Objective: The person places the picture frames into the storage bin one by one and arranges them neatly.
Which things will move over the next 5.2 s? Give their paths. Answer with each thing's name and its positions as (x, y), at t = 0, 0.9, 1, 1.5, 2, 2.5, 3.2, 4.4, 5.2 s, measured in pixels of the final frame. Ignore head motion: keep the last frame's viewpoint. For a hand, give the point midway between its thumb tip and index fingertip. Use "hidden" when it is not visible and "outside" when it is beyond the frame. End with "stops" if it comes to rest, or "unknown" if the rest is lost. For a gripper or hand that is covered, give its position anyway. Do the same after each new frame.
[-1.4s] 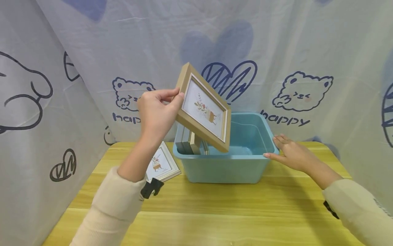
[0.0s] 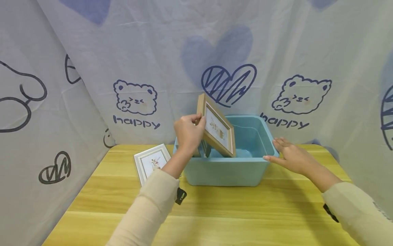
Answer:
wooden picture frame: (217, 128) (213, 137) (212, 137) (206, 133) (204, 130) (205, 132) (205, 137) stops
left hand: (202, 115) (205, 135) (204, 137) (204, 137) (205, 139) (208, 146) (204, 146) (172, 131) (160, 161)

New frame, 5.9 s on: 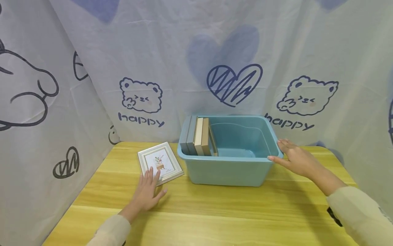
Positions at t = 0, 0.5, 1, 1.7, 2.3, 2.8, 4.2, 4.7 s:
white picture frame: (160, 164) (160, 164) (160, 163) (160, 165) (161, 170) (160, 173) (162, 184) (162, 184)
left hand: (163, 177) (162, 181) (162, 182) (163, 184) (165, 191) (163, 195) (167, 206) (164, 191)

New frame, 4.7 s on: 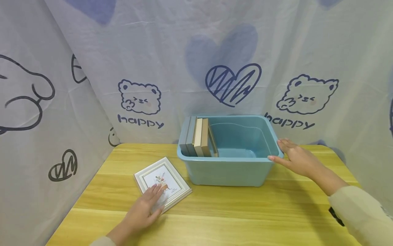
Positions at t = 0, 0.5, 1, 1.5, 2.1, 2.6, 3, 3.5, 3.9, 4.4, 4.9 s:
white picture frame: (162, 185) (162, 185) (162, 185) (163, 186) (164, 187) (165, 190) (162, 191) (158, 190) (154, 189) (150, 186) (146, 182)
left hand: (165, 193) (146, 173) (141, 168) (142, 169) (143, 173) (144, 180) (141, 183) (135, 181) (131, 175) (127, 168) (124, 164)

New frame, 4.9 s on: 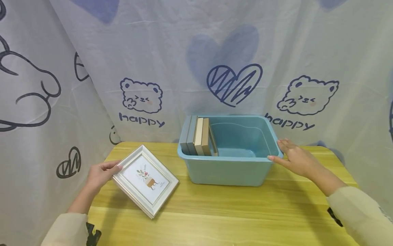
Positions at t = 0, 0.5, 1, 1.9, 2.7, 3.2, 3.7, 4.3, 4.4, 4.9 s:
white picture frame: (146, 180) (143, 172) (141, 168) (140, 151) (146, 130) (152, 120) (164, 108) (187, 106) (190, 106) (205, 106)
left hand: (125, 162) (124, 156) (124, 150) (125, 133) (128, 111) (131, 101) (143, 89) (165, 88) (169, 88) (185, 90)

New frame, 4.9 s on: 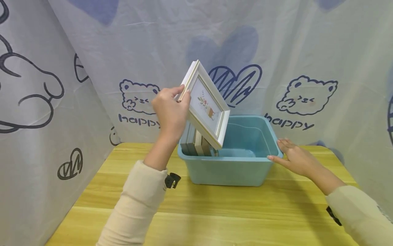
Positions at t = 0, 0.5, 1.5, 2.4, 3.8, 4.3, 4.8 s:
white picture frame: (204, 105) (215, 114) (219, 129) (219, 134) (218, 135) stops
left hand: (185, 90) (198, 100) (207, 119) (212, 129) (214, 140) (217, 145) (216, 144)

